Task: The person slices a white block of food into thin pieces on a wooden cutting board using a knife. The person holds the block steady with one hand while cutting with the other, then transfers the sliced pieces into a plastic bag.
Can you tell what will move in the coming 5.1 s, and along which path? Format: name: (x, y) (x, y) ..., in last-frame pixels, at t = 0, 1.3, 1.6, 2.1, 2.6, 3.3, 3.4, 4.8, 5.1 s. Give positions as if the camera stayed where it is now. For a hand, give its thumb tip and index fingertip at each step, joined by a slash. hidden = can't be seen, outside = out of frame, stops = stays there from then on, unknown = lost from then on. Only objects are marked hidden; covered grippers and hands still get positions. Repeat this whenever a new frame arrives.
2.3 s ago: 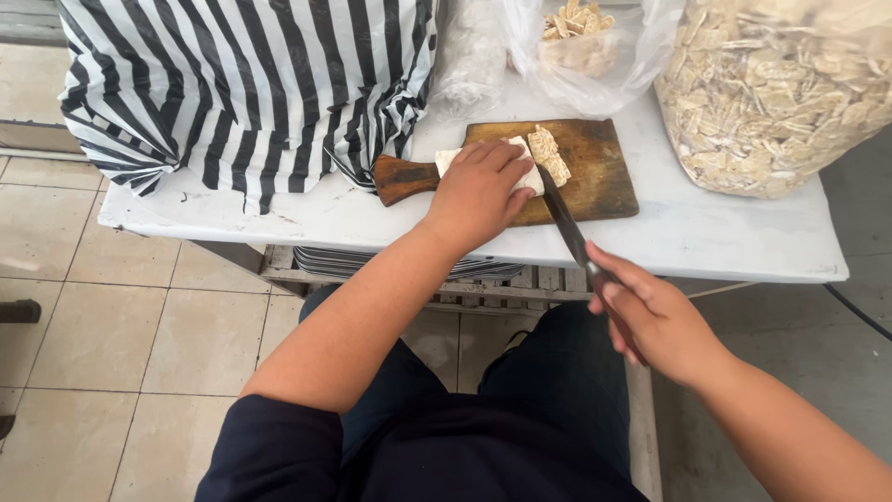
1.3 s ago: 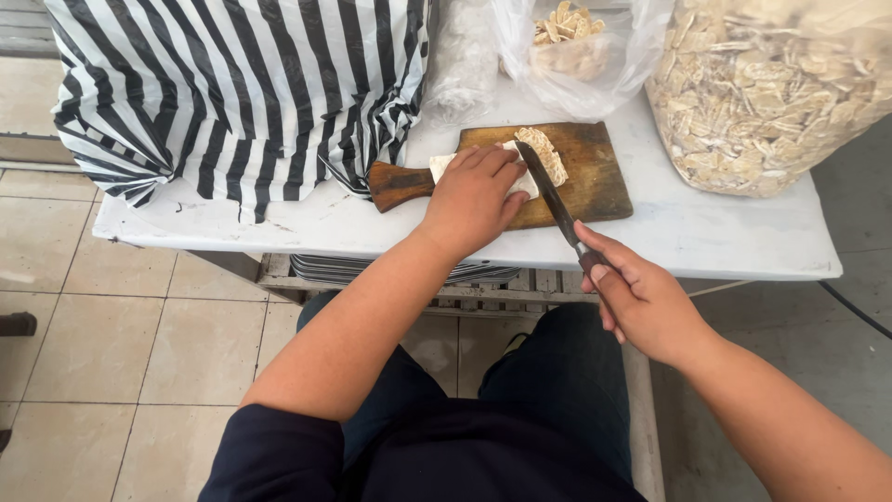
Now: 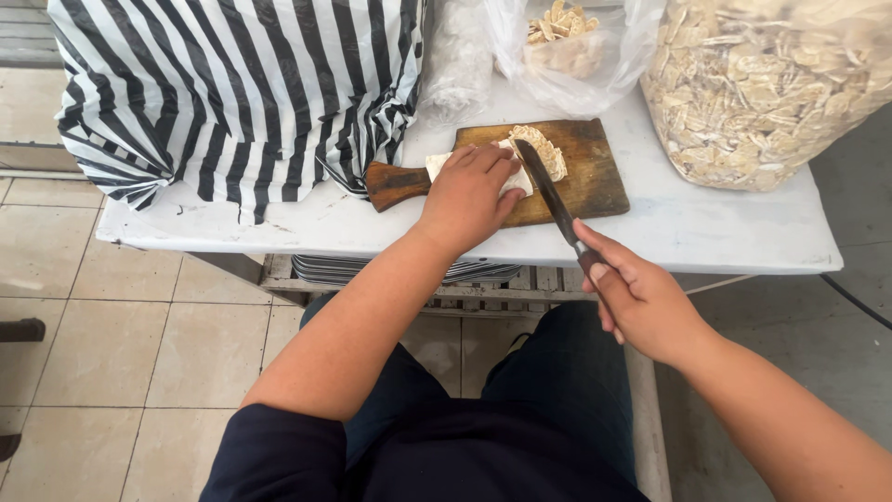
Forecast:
kitchen knife with brown handle: (569, 231) (579, 234) (562, 225) (554, 220) (576, 235) (575, 233) (569, 227) (537, 189) (537, 190)
right hand: (596, 273)/(576, 226) (611, 277)/(588, 230) (587, 258)/(566, 216) (577, 252)/(557, 217) (606, 278)/(585, 235) (599, 274)/(585, 233) (596, 267)/(578, 225) (559, 222)/(553, 198) (559, 220)/(551, 198)

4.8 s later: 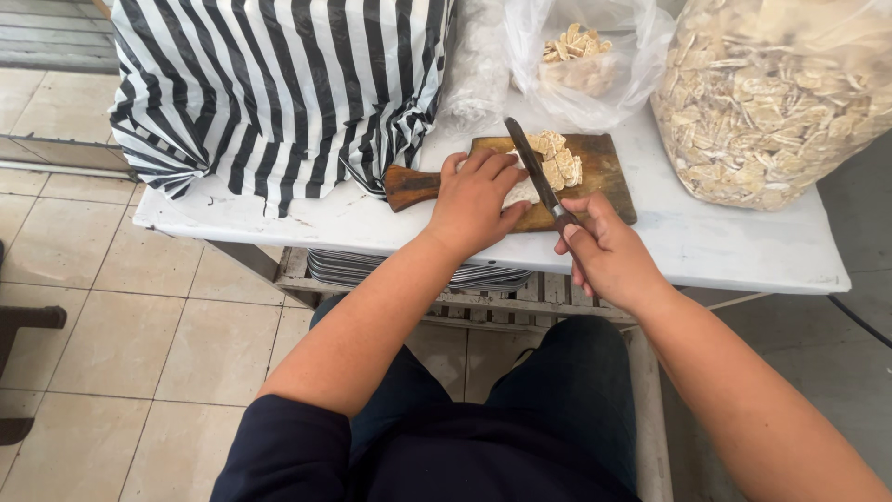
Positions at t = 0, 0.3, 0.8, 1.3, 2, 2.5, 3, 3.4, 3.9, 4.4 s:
kitchen knife with brown handle: (548, 197) (548, 198) (543, 203) (547, 194) (581, 254) (562, 218) (556, 216) (542, 201) (587, 235) (549, 206)
white block of tempeh: (495, 184) (494, 184) (492, 183) (492, 181) (491, 182) (484, 173) stops
left hand: (524, 206)/(523, 174) (522, 207)/(521, 176) (523, 207)/(522, 176) (522, 207)/(519, 174) (521, 205)/(516, 175) (512, 194)/(509, 165) (513, 191)/(510, 161) (512, 191)/(510, 159) (516, 184)/(512, 157) (511, 183)/(508, 151)
right hand: (569, 230)/(564, 207) (568, 227)/(562, 207) (559, 233)/(552, 213) (563, 219)/(556, 192) (607, 286)/(588, 253) (587, 253)/(569, 215) (582, 250)/(562, 213) (568, 229)/(546, 198) (616, 268)/(596, 232) (572, 239)/(554, 205)

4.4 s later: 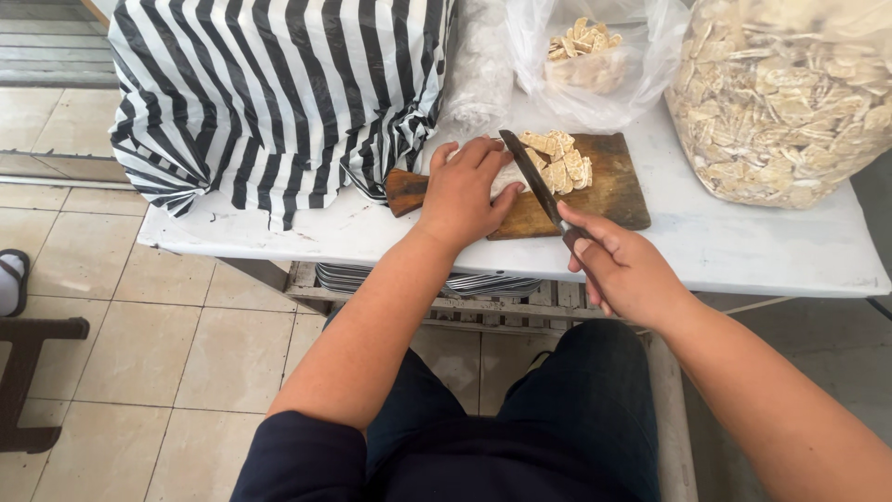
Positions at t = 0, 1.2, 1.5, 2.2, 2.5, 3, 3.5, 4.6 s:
kitchen knife with brown handle: (553, 212) (554, 219) (540, 200) (563, 226) (550, 215) (576, 258) (550, 215) (564, 234)
right hand: (578, 246)/(559, 210) (581, 252)/(560, 215) (563, 228)/(542, 196) (592, 260)/(571, 221) (574, 246)/(557, 214) (608, 294)/(588, 260) (576, 246)/(557, 209) (592, 271)/(572, 231)

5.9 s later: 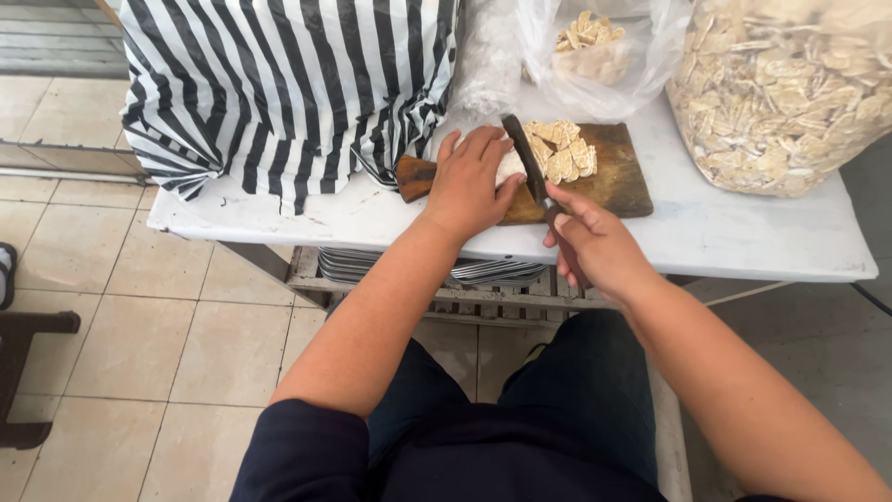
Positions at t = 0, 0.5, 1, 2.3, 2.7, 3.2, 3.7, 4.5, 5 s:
kitchen knife with brown handle: (541, 192) (572, 204) (576, 210) (587, 216) (584, 217) stops
white block of tempeh: (485, 163) (489, 161) (506, 164) (531, 175) (531, 175) (508, 169) stops
pile of thin tempeh slices: (564, 151) (583, 153) (592, 158) stops
left hand: (516, 180)/(510, 143) (519, 187)/(511, 148) (535, 191)/(533, 149) (589, 126)/(611, 102) (581, 109)/(592, 103) (525, 200)/(520, 135) (527, 200)/(518, 141) (532, 187)/(533, 155) (530, 186)/(531, 157)
right hand: (559, 219)/(547, 188) (594, 237)/(582, 203) (595, 244)/(583, 209) (608, 253)/(597, 217) (608, 255)/(595, 219) (604, 258)/(590, 217) (596, 260)/(584, 216) (604, 245)/(590, 204) (601, 251)/(585, 209)

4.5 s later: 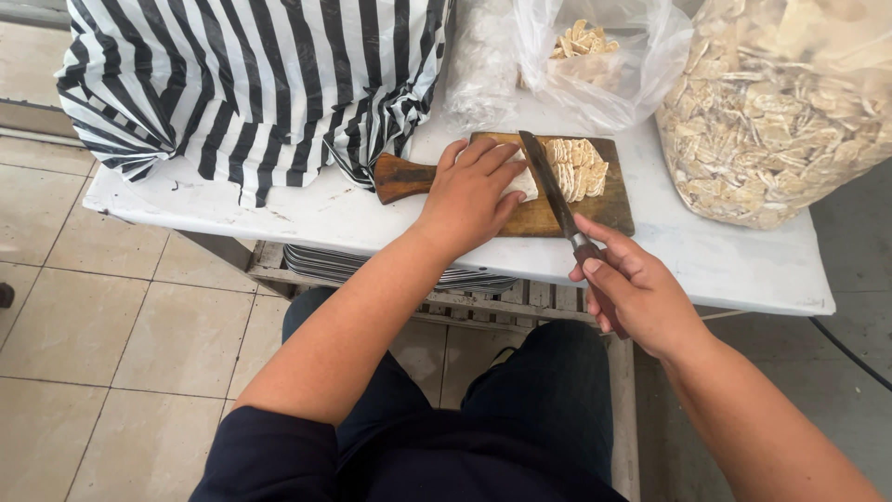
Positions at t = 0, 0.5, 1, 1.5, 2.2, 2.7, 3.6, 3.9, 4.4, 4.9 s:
kitchen knife with brown handle: (569, 224) (564, 229) (552, 211) (589, 269) (570, 228) (549, 206) (574, 229) (564, 224) (564, 230) (588, 247)
right hand: (588, 264)/(576, 219) (585, 269)/(571, 224) (574, 246)/(558, 209) (619, 313)/(601, 273) (591, 265)/(575, 222) (569, 241)/(553, 205) (596, 266)/(581, 223) (585, 260)/(568, 219) (583, 263)/(567, 227) (614, 291)/(597, 243)

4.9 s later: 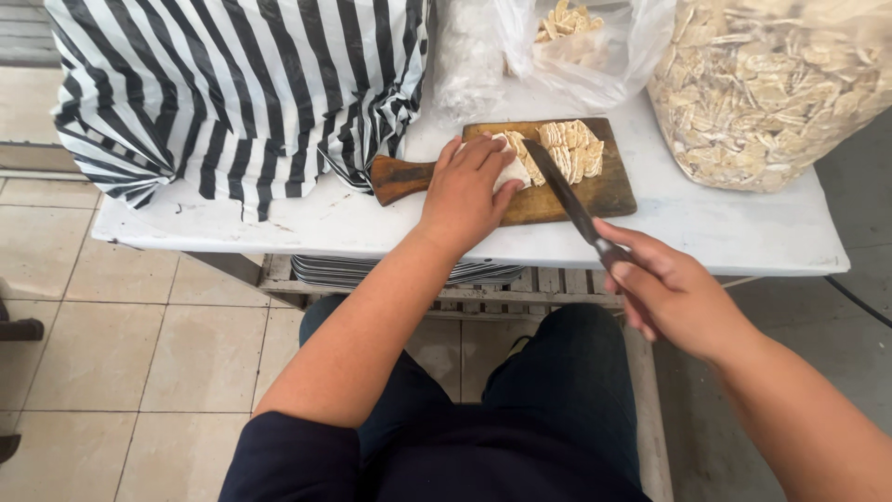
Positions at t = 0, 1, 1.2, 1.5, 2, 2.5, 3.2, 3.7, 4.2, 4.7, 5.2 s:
kitchen knife with brown handle: (588, 230) (598, 256) (603, 235) (561, 212) (539, 194) (605, 248) (549, 205) (569, 244) (562, 217) (532, 190) (601, 268)
right hand: (618, 272)/(597, 226) (635, 294)/(609, 254) (635, 274)/(615, 232) (588, 247)/(568, 207) (560, 225)/(540, 190) (638, 286)/(617, 249) (569, 238)/(552, 203) (596, 279)/(574, 240) (587, 252)/(568, 211) (552, 222)/(533, 186) (636, 307)/(608, 265)

